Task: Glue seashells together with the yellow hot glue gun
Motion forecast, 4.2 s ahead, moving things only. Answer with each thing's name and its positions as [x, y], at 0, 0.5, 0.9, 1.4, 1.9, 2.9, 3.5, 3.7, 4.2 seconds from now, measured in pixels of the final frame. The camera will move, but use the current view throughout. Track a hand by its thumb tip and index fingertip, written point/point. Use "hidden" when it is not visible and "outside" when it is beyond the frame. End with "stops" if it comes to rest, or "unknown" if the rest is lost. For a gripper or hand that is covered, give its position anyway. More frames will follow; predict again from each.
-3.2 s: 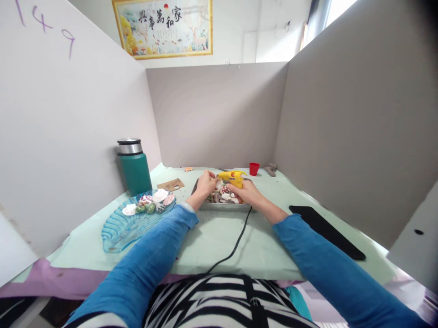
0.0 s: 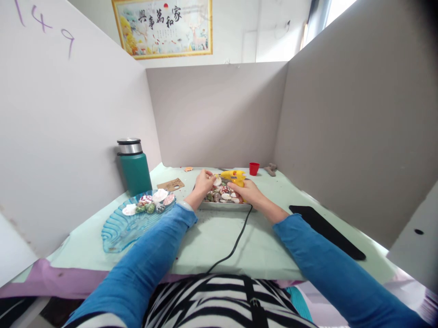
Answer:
yellow hot glue gun: hidden hidden [235, 179] [236, 178] [235, 178] [237, 176] [232, 197] stops
white scallop seashell: [217, 181] [217, 181] [218, 181] [218, 182] [218, 182] [215, 179] [221, 180] [224, 182] [227, 184]
left hand: [215, 177]/[212, 175] [216, 177]/[212, 175] [216, 176]/[213, 174] [216, 175]/[214, 175] [217, 176]/[216, 176] [212, 173]/[212, 175] [220, 173]/[220, 175] [226, 175]/[224, 177] [230, 178]/[228, 180]

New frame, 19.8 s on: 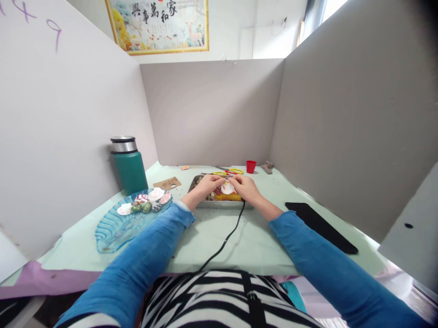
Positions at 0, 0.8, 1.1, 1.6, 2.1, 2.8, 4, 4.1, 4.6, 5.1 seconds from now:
left hand: [228, 180]/[225, 186] [230, 182]/[227, 187] [229, 184]/[227, 189] [231, 182]/[228, 186] [231, 182]/[229, 185] [229, 183]/[228, 186] [229, 184]/[231, 180] stops

